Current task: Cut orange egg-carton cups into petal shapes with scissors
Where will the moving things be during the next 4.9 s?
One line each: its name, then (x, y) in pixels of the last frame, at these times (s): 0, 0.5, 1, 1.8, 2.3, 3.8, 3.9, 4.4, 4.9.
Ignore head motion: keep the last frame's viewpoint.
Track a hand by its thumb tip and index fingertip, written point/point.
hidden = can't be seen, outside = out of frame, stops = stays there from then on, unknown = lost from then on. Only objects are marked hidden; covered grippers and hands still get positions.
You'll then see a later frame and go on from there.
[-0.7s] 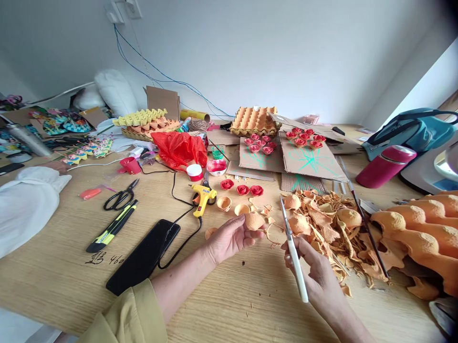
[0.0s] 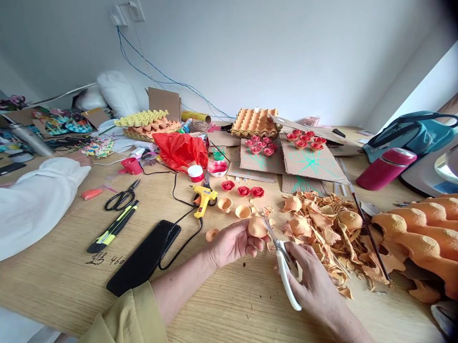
white-handled scissors: (279, 252) (277, 252) (276, 255) (279, 251) (291, 246) stops
orange egg-carton cup: (258, 227) (257, 230) (254, 229) (253, 228) (262, 235) (244, 249) stops
left hand: (250, 218)/(264, 232) (251, 220)/(265, 234) (250, 217)/(263, 232) (248, 216)/(263, 223) (258, 239)/(266, 224) (245, 264)/(248, 231) (244, 263)/(246, 230) (215, 229)/(219, 219) (216, 243)/(220, 230)
right hand: (277, 264)/(286, 272) (276, 266)/(289, 274) (273, 269)/(290, 279) (276, 260)/(292, 276) (285, 255)/(290, 266) (283, 260)/(287, 266) stops

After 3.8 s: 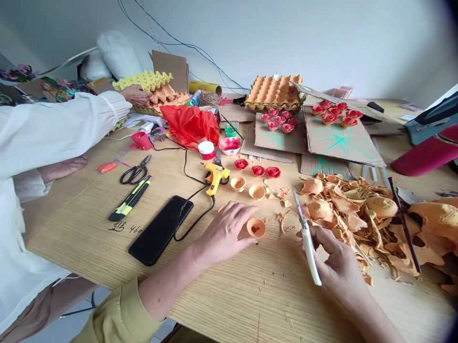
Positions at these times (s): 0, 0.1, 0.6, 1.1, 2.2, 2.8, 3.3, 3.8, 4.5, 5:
small orange egg-carton cup: hidden hidden (226, 214) (225, 214) (256, 226) (256, 225) (255, 225) (255, 226) (256, 231) (235, 217)
left hand: (258, 243)/(263, 211) (257, 241)/(261, 210) (228, 207)/(232, 197) (228, 220)/(233, 208) (261, 246)/(264, 218) (259, 241)/(263, 217) (259, 240)/(261, 217) (260, 240)/(256, 220) (257, 234)/(255, 227) (235, 209)/(235, 212)

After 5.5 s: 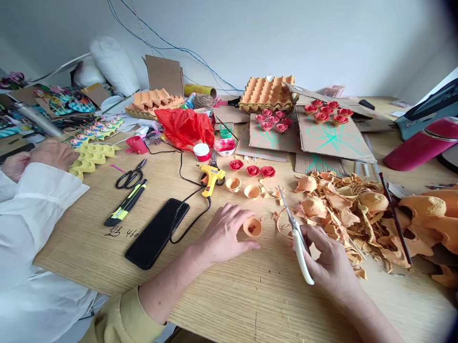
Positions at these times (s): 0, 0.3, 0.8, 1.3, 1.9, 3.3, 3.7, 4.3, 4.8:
white-handled scissors: (295, 230) (294, 230) (295, 230) (295, 231) (294, 231) (277, 241) (278, 243) stops
orange egg-carton cup: (252, 227) (249, 221) (248, 216) (246, 214) (251, 217) (258, 239) (257, 239) (255, 240) (253, 242)
left hand: (258, 245)/(255, 217) (252, 233)/(253, 214) (249, 228)/(246, 206) (249, 225)/(248, 205) (252, 227)/(254, 197) (259, 238)/(268, 235) (257, 236)/(267, 237) (253, 235)/(267, 243) (253, 236)/(267, 245)
right hand: (292, 240)/(296, 249) (291, 241)/(298, 252) (291, 241)/(298, 251) (290, 241)/(297, 251) (290, 242)/(298, 252) (278, 258)/(284, 251) (278, 258)/(288, 259) (281, 256)/(290, 260) (279, 261)/(287, 261)

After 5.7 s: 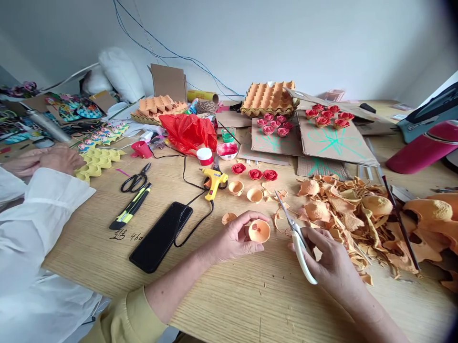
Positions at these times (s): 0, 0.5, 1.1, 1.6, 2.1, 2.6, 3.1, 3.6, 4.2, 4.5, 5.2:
white-handled scissors: (295, 231) (294, 232) (288, 236) (290, 233) (293, 229) (297, 226) (299, 224) (305, 229) (322, 224) (305, 229) (292, 235)
orange egg-carton cup: (259, 232) (254, 229) (253, 224) (258, 221) (258, 218) (257, 217) (257, 217) (257, 217) (257, 217) hidden hidden
orange egg-carton cup: (255, 195) (255, 195) (255, 195) (255, 195) (255, 195) (255, 195) (257, 187) (269, 215) (291, 227) (275, 209) (274, 207)
left hand: (268, 253)/(267, 222) (265, 248)/(257, 220) (260, 240)/(257, 217) (260, 232)/(262, 213) (261, 233)/(255, 209) (246, 204)/(251, 197) (251, 194)/(253, 195) (268, 205)/(269, 211) (300, 234)/(291, 219) (277, 206)/(278, 202) (277, 210)/(272, 200)
right hand: (291, 244)/(301, 253) (290, 245)/(300, 254) (287, 249)/(296, 256) (288, 246)/(300, 255) (291, 242)/(304, 252) (296, 239)/(309, 249) (297, 238)/(310, 248) (297, 244)/(297, 246) (300, 237)/(303, 226) (296, 245)/(298, 242) (290, 256)/(292, 243)

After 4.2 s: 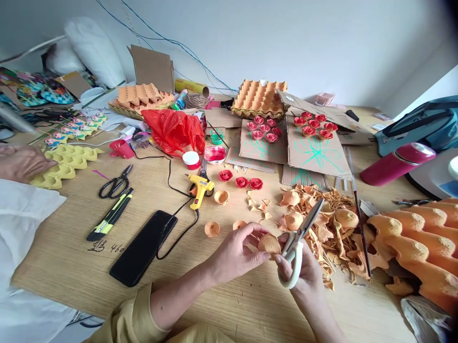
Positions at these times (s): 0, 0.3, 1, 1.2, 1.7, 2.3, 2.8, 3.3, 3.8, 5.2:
white-handled scissors: (296, 243) (282, 243) (270, 249) (271, 249) (270, 252) stops
orange egg-carton cup: (269, 245) (255, 230) (254, 226) (255, 228) (255, 230) (254, 228) (253, 229) (253, 229) (251, 224) (252, 230)
left hand: (275, 256)/(270, 237) (256, 230)/(258, 221) (256, 232)/(254, 217) (257, 234)/(254, 219) (258, 238)/(255, 221) (254, 238)/(253, 218) (257, 241)/(255, 224) (256, 240)/(255, 220) (254, 234)/(253, 213) (257, 243)/(256, 220)
right hand: (276, 255)/(280, 243) (273, 260)/(275, 256) (267, 269)/(270, 257) (267, 270)/(270, 256) (265, 271)/(275, 268) (270, 267)/(282, 276) (265, 268)/(275, 268) (268, 265)/(279, 275) (267, 266)/(274, 269) (267, 270)/(279, 278)

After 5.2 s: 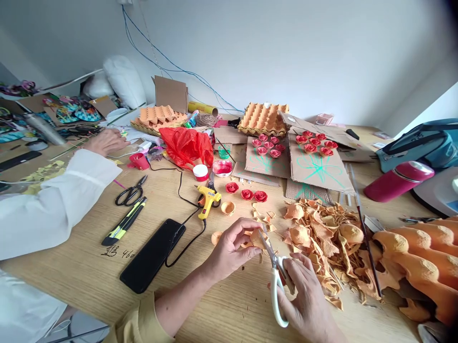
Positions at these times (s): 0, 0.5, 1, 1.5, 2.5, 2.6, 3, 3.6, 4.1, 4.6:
left hand: (263, 250)/(262, 229) (259, 243)/(262, 227) (261, 248)/(266, 231) (258, 247)/(262, 224) (263, 253)/(263, 228) (262, 251)/(262, 227) (261, 250)/(262, 231) (262, 249)/(262, 230) (257, 243)/(258, 224) (261, 249)/(260, 228)
right hand: (272, 280)/(285, 290) (273, 279)/(283, 288) (273, 282)/(285, 293) (273, 280)/(284, 292) (274, 281)/(286, 294) (273, 280)/(286, 294) (273, 280)/(282, 286) (272, 281)/(284, 293) (276, 276)/(283, 283) (270, 281)/(277, 281)

